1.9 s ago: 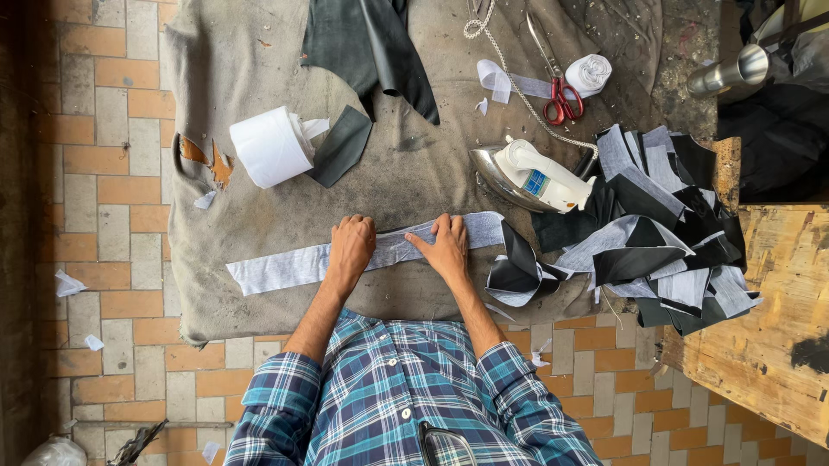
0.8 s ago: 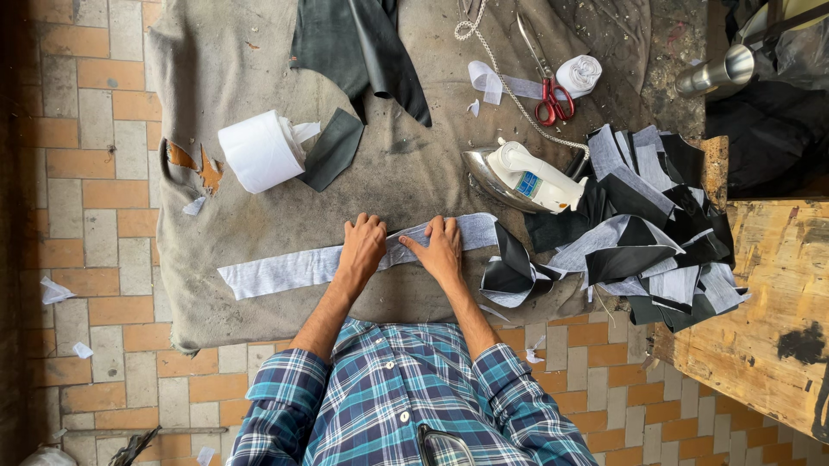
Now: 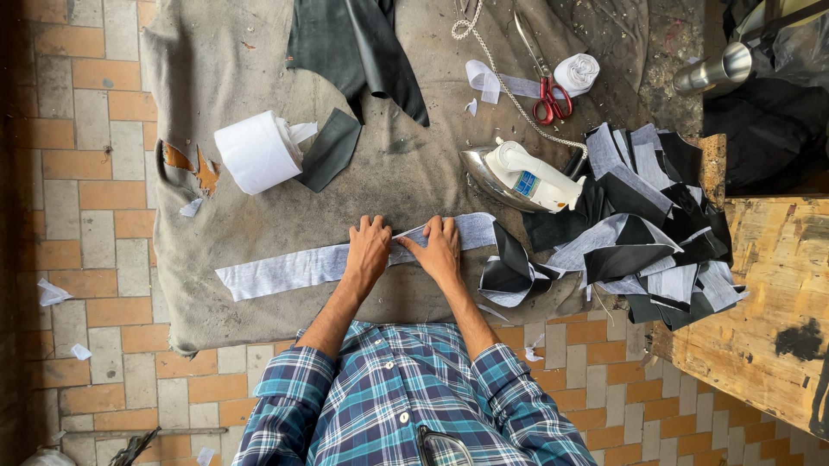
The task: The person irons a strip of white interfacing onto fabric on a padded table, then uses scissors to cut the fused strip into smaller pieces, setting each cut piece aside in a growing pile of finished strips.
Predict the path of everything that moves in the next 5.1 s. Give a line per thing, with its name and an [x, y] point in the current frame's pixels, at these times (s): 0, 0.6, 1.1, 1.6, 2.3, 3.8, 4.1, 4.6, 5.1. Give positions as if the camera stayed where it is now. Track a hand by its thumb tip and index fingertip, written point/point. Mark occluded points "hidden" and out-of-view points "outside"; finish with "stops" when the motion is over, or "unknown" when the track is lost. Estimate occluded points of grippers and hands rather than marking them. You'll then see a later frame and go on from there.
white electric iron: [522, 179] [522, 179] [522, 179] [515, 172] [377, 258] [377, 256] [406, 250] [361, 257] [327, 258]
long wide interfacing strip: [373, 252] [375, 252] [360, 257] [357, 257] [329, 265] [319, 268] [319, 268] [296, 273] [282, 276]
left hand: [383, 243]/[385, 235] [373, 234]/[371, 225] [290, 271]/[287, 253] [287, 279]/[286, 254] [293, 280]/[287, 254] [259, 290]/[251, 280] [248, 286]/[238, 273] [249, 282]/[237, 270] [257, 283]/[247, 268]
right hand: [393, 238]/[427, 229] [394, 238]/[427, 230] [398, 240]/[427, 231] [502, 177]/[534, 142] [365, 275]/[372, 234] [363, 278]/[380, 262] [404, 264]/[409, 250] [357, 275]/[368, 257] [320, 284]/[332, 266]

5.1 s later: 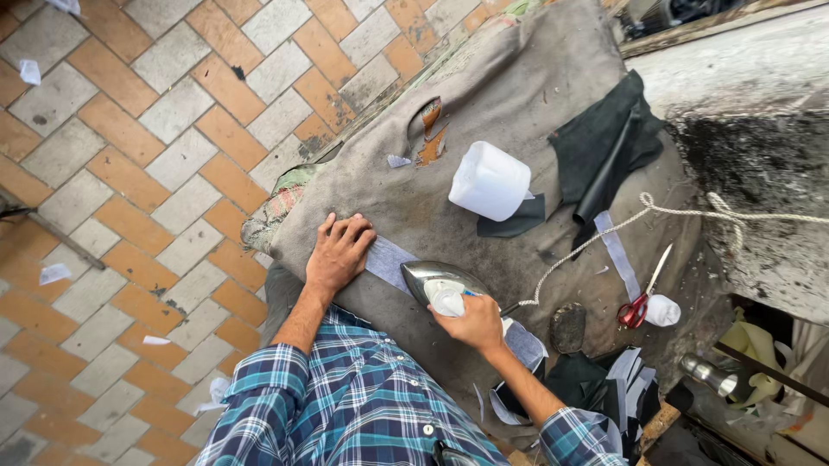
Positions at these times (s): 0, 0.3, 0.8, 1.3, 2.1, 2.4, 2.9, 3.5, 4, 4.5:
white electric iron: [451, 294] [451, 294] [454, 296] [493, 334] [603, 362] stops
long wide interfacing strip: [392, 264] [391, 267] [390, 266] [410, 272] [436, 287] [437, 290] [461, 305] [424, 329] [471, 354] [459, 363]
small dark fabric piece: [516, 219] [516, 219] [516, 219] [516, 219] [516, 219] [512, 226] [449, 260] [449, 260] [483, 287] [560, 367]
left hand: [364, 246]/[373, 232] [363, 248]/[370, 235] [357, 248]/[364, 236] [360, 234]/[368, 225] [350, 233]/[363, 225] [346, 234]/[366, 226] [404, 267]/[408, 235] [344, 291]/[349, 277] [442, 302]/[447, 289] [412, 304]/[409, 293]
right hand: [431, 309]/[447, 301] [429, 310]/[450, 306] [430, 310]/[452, 307] [485, 352]/[499, 331] [544, 307]/[570, 297] [481, 237]/[502, 220] [482, 320]/[512, 304] [468, 391]/[481, 385] [486, 421]/[496, 403] [514, 416]/[513, 418]

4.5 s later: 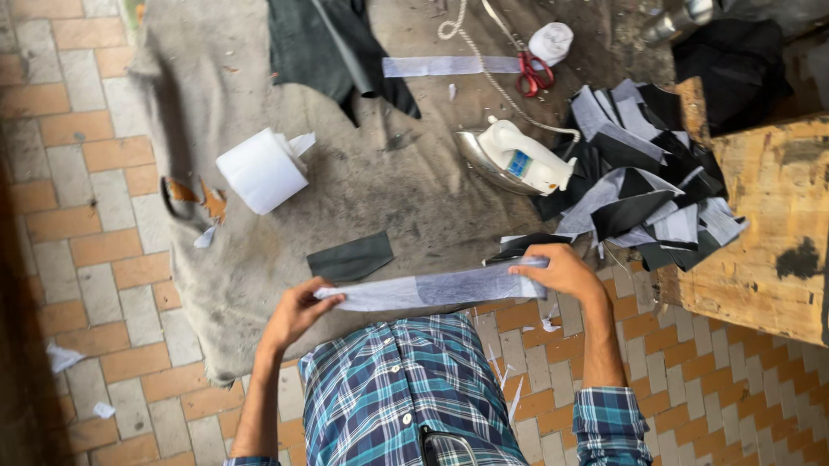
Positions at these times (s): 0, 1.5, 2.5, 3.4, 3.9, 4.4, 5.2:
long wide interfacing strip: [427, 290] [400, 243] [409, 237] [435, 230] [424, 234] [389, 246] [396, 243]
left hand: [341, 298]/[338, 292] [324, 271]/[307, 272] [351, 287]/[341, 253] [366, 257]/[362, 223] [346, 256]/[338, 245] [319, 259]/[300, 250] [318, 260]/[296, 248]
right hand: [514, 272]/[523, 272] [428, 230]/[432, 215] [385, 255]/[384, 233] [382, 251]/[381, 227] [387, 255]/[387, 233] [388, 256]/[387, 234] [400, 257]/[403, 230]

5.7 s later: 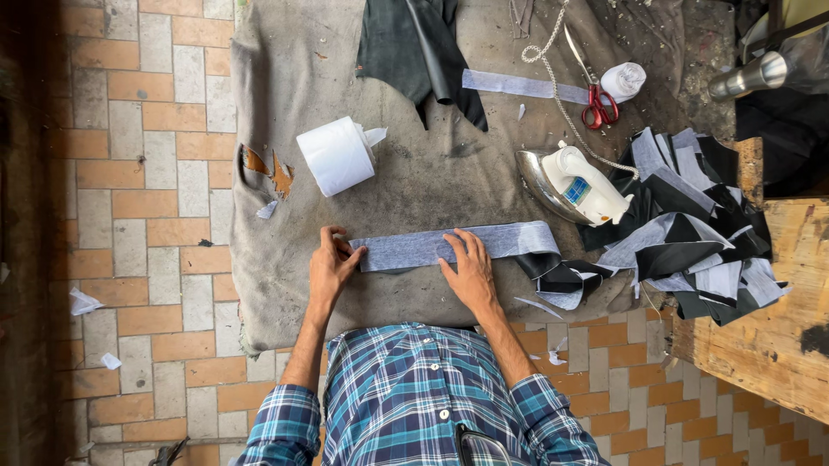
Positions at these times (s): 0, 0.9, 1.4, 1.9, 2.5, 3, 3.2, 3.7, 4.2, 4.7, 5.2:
white electric iron: [574, 186] [574, 186] [574, 186] [570, 186] [431, 249] [422, 248] [424, 246] [421, 243] [457, 240] [383, 260] [366, 252]
long wide interfacing strip: [439, 247] [444, 246] [439, 249] [445, 246] [380, 255] [376, 255] [379, 257] [382, 263] [401, 252] [484, 242] [484, 242]
left hand: [362, 249]/[343, 233] [385, 272]/[389, 248] [351, 282]/[356, 252] [351, 281]/[355, 251] [352, 280]/[354, 250] [354, 283]/[359, 257] [355, 284]/[357, 258] [355, 286]/[357, 261] [352, 281]/[354, 258] [303, 261]/[301, 240] [284, 251]/[284, 238]
right hand: [440, 263]/[447, 237] [439, 262]/[447, 237] [441, 263]/[446, 239] [569, 182]/[581, 179] [434, 253]/[444, 238] [414, 269]/[428, 252] [417, 271]/[442, 261] [410, 266]/[430, 253] [456, 249]/[460, 238] [370, 276]/[388, 258] [359, 277]/[373, 266]

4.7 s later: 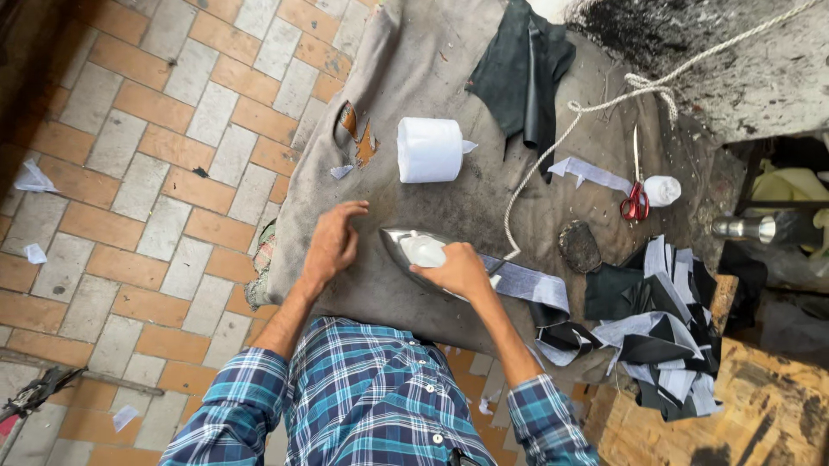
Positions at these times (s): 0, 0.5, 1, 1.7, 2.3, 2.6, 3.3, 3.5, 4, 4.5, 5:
white electric iron: [431, 260] [421, 249] [425, 255] [425, 255] [528, 258] [568, 286] [578, 293] [581, 259] [591, 253] stops
long wide interfacing strip: [518, 281] [518, 281] [518, 281] [518, 281] [518, 281] [518, 281] [511, 273] [500, 288] [479, 290] [447, 267] [447, 267]
small dark fabric piece: [433, 274] [433, 274] [433, 274] [433, 274] [433, 274] [433, 274] [473, 257] [449, 254] [444, 251] hidden hidden
left hand: [353, 232]/[363, 212] [337, 215]/[345, 203] [331, 226]/[341, 214] [338, 212]/[348, 198] [420, 262]/[424, 247] [456, 277]/[464, 255] [443, 266]/[445, 233] [414, 262]/[399, 224] [411, 259]/[412, 248] [375, 262]/[368, 280] [490, 216]/[486, 206]
right hand: [413, 270]/[430, 260] [405, 267]/[420, 262] [408, 275]/[430, 275] [404, 261]/[423, 255] [531, 248]/[548, 267] [550, 274]/[563, 283] [569, 287]/[576, 287] [565, 256]/[575, 249] [571, 172]/[583, 150] [564, 168]/[568, 158] [639, 201]/[650, 188]

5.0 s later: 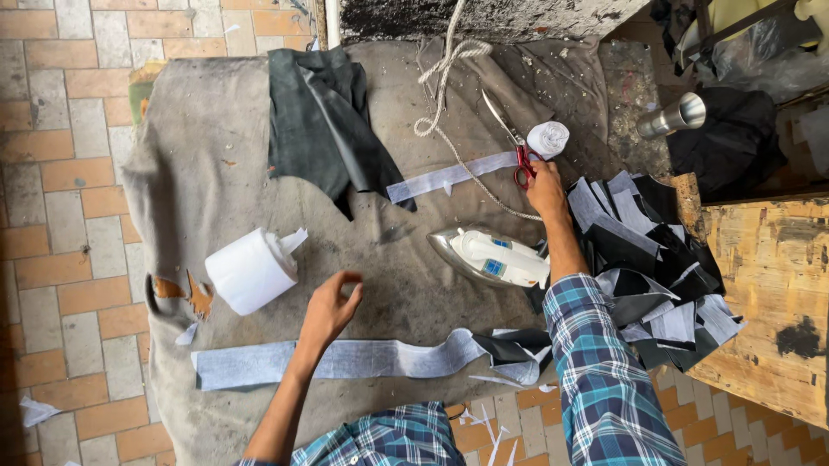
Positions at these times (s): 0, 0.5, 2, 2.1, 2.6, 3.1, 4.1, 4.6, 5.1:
long wide interfacing strip: [343, 359] [343, 359] [343, 359] [343, 359] [339, 365] [334, 384] stops
red-handled scissors: [519, 151] [524, 151] [530, 181] [515, 192] [497, 200] stops
narrow interfacing tape with small roll: [464, 171] [471, 171] [494, 170] stops
short white interfacing piece: hidden hidden [336, 340] [328, 374] [299, 417] [323, 409] [289, 390] [295, 381] [301, 379]
left hand: [362, 287]/[357, 276] [398, 195]/[391, 180] [324, 352]/[324, 351] [311, 392]/[315, 381] [289, 434]/[288, 431] [298, 418]/[299, 404] [260, 398]/[276, 387] [277, 386]/[268, 366] [282, 381]/[264, 361]
right hand: [524, 168]/[527, 150] [523, 174]/[539, 178] [532, 197]/[535, 190] [526, 183]/[531, 178] [377, 386]/[366, 365] [328, 400]/[327, 381] [294, 407]/[301, 390] [308, 379]/[311, 360] [313, 385]/[333, 356]

